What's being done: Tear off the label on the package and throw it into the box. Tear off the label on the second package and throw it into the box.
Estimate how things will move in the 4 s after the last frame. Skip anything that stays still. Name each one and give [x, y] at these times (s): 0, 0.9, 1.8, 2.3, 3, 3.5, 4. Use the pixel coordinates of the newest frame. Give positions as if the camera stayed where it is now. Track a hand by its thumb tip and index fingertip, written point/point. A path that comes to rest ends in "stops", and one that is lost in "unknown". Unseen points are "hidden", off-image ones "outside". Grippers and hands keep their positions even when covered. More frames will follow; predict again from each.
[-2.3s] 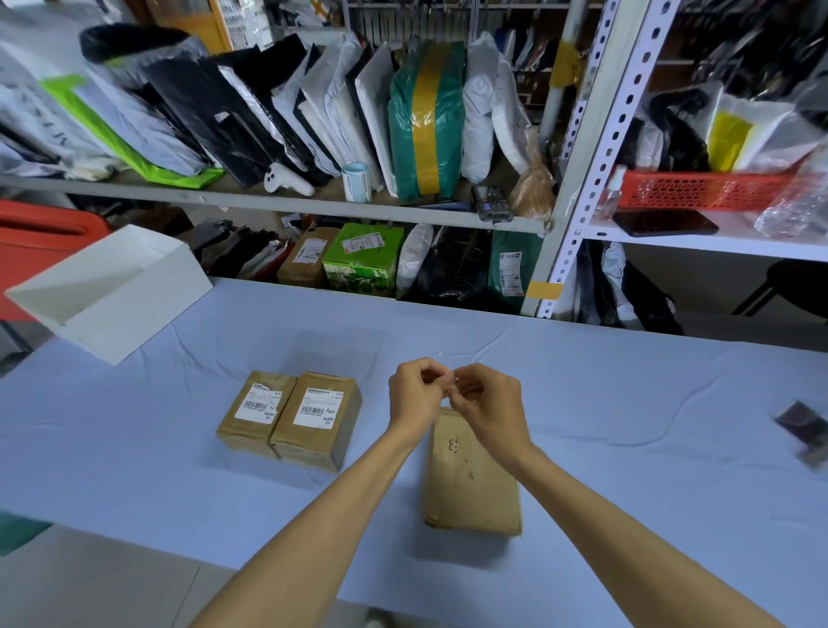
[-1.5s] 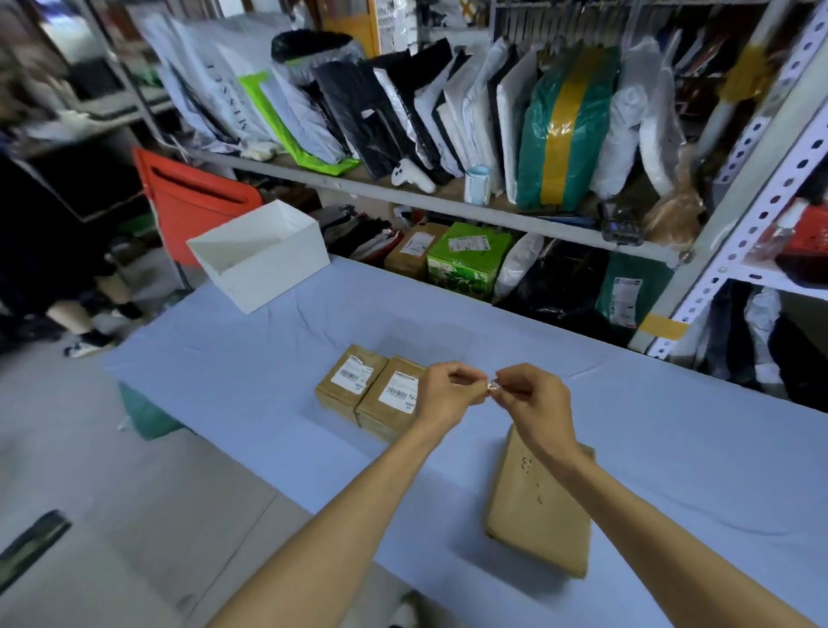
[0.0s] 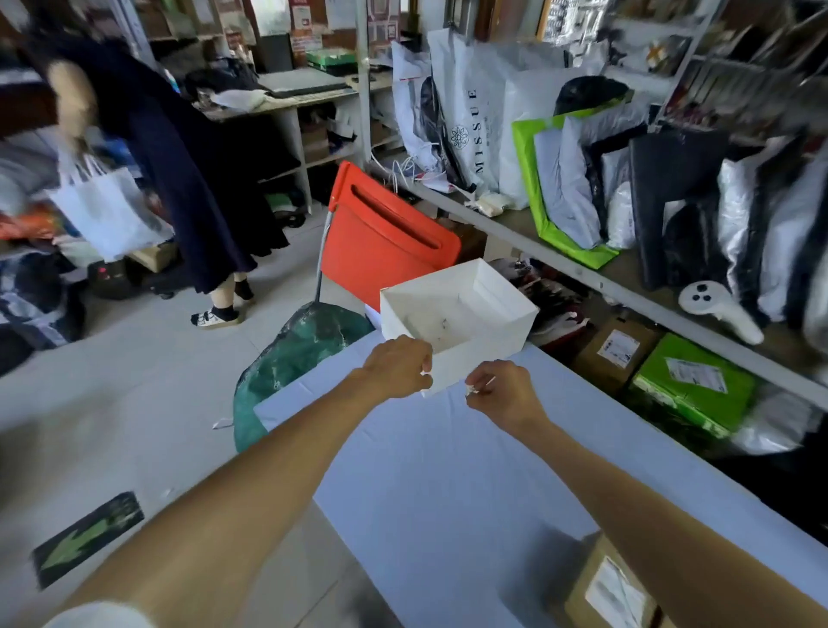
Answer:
small brown cardboard package: [613, 589] [613, 589] [613, 589] [613, 589] [613, 589] [613, 589] [631, 625]
white barcode shipping label: [616, 594] [616, 594] [616, 594] [616, 594] [616, 594] [616, 594] outside
left hand: [426, 376]/[423, 368] [419, 295]/[421, 293] [444, 309]/[443, 304] [589, 410]/[585, 405] outside outside outside/[703, 627]
right hand: [473, 401]/[469, 389] [457, 306]/[454, 296] [462, 328]/[470, 298] [613, 439]/[639, 425] outside outside outside

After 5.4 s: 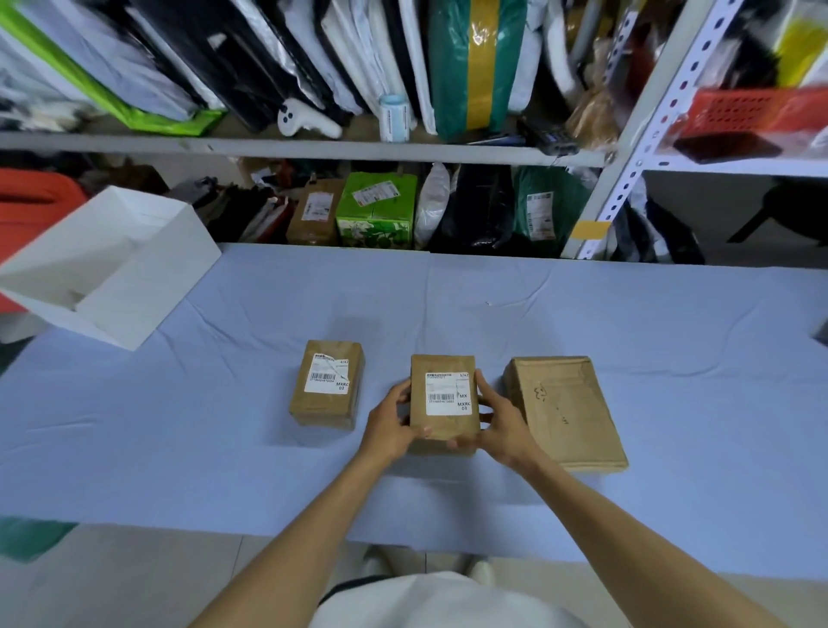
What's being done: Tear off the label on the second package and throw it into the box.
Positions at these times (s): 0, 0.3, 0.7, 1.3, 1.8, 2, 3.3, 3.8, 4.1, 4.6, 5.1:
left hand: [430, 433]/[414, 380] [428, 431]/[414, 376] [424, 427]/[414, 371] [426, 418]/[421, 363] [424, 423]/[428, 371] [424, 424]/[429, 375] [427, 426]/[430, 371] [423, 425]/[422, 369] [422, 424]/[421, 367] [422, 428]/[426, 370] [417, 426]/[428, 375]
right hand: [450, 448]/[476, 371] [451, 448]/[472, 374] [452, 435]/[470, 363] [455, 434]/[475, 361] [459, 417]/[466, 362] [458, 428]/[475, 361] [462, 411]/[459, 378] [455, 433]/[474, 361] [456, 434]/[475, 362] [466, 409]/[454, 373] [458, 435]/[467, 369]

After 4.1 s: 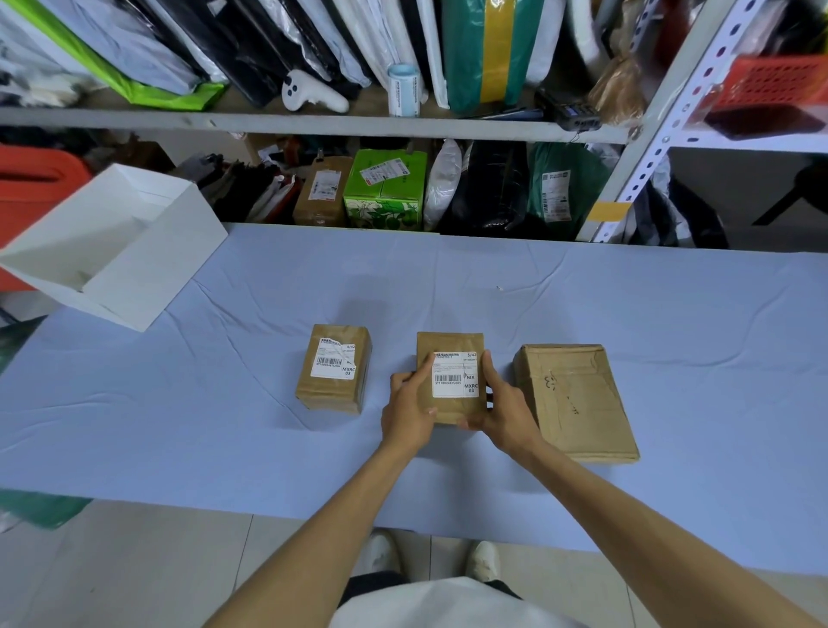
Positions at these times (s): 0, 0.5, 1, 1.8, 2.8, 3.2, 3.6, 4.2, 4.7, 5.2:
left hand: [429, 410]/[429, 353] [428, 415]/[434, 356] [424, 413]/[435, 362] [423, 395]/[438, 362] [438, 349]/[438, 355] [438, 396]/[424, 352] [438, 403]/[422, 352] [443, 363]/[437, 355] stops
right hand: [463, 422]/[484, 349] [474, 397]/[462, 361] [465, 423]/[475, 357] [463, 418]/[477, 352] [459, 420]/[478, 352] [461, 418]/[475, 353] [459, 417]/[475, 353] [458, 427]/[481, 353] [454, 424]/[468, 369] [452, 425]/[469, 366]

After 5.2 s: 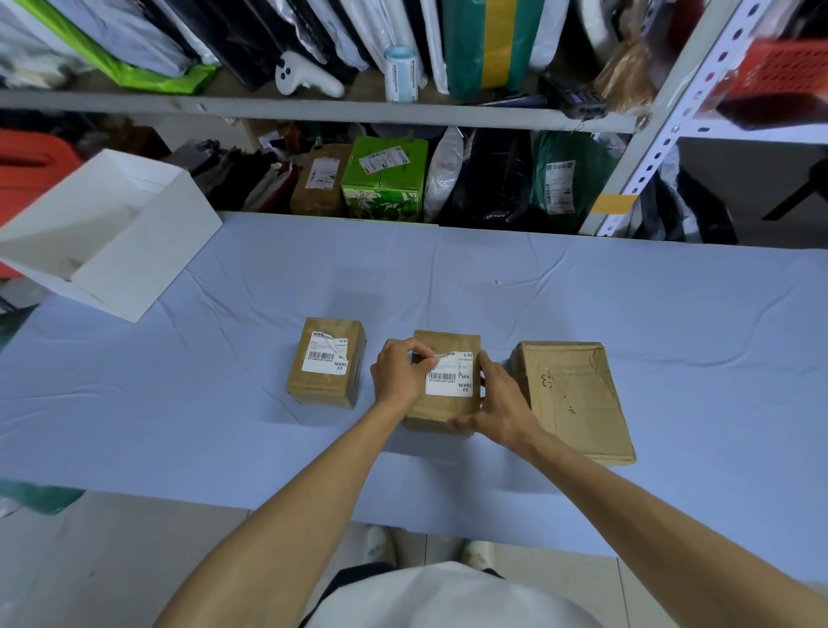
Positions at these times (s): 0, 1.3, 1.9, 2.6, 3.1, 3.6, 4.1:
white barcode shipping label: [449, 375] [444, 390] stops
left hand: [438, 356]/[434, 358] [436, 376]/[431, 377] stops
right hand: [445, 424]/[464, 363] [447, 441]/[477, 349] [448, 442]/[480, 348] [451, 439]/[478, 356] [460, 412]/[458, 369] [456, 425]/[467, 372] [453, 425]/[475, 367]

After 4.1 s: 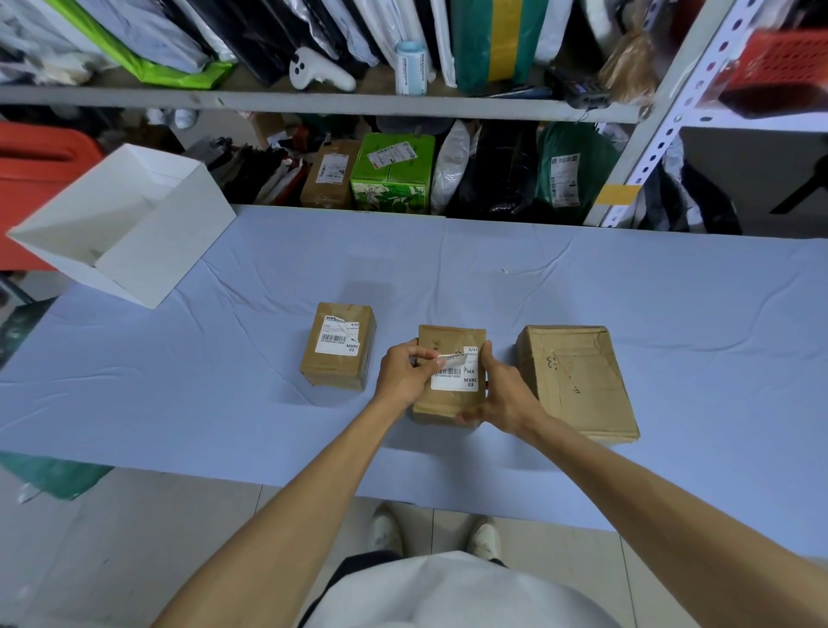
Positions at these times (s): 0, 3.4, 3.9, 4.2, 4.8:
white barcode shipping label: [452, 372] [454, 373] [454, 373] [453, 374] [433, 364]
left hand: [446, 358]/[440, 359] [446, 359]/[443, 361] [446, 359]/[443, 360] [446, 358]/[441, 360] [428, 348]/[422, 345]

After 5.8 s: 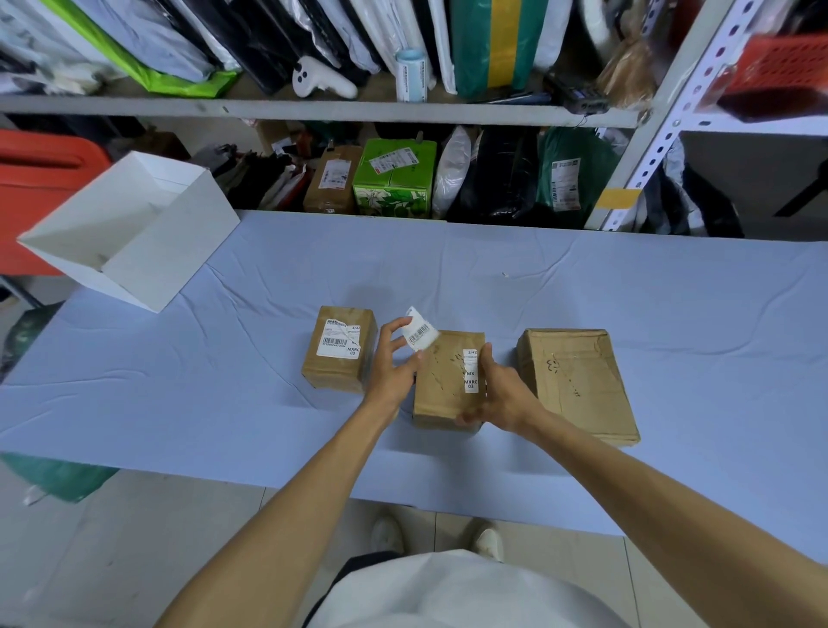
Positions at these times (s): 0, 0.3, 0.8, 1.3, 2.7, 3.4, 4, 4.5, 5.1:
white barcode shipping label: [419, 330] [401, 318] [424, 320] stops
left hand: [423, 354]/[411, 321] [437, 376]/[429, 323] [464, 387]/[462, 347] [464, 384]/[467, 346] [462, 391]/[466, 349] [460, 393]/[467, 349] [458, 388]/[475, 362] [462, 385]/[465, 346] [460, 385]/[467, 348]
right hand: [458, 417]/[473, 351] [459, 418]/[480, 333] [453, 425]/[489, 341] [454, 414]/[482, 335] [454, 419]/[468, 349] [457, 418]/[469, 350] [469, 407]/[472, 362] [457, 418]/[469, 349] [462, 401]/[469, 347]

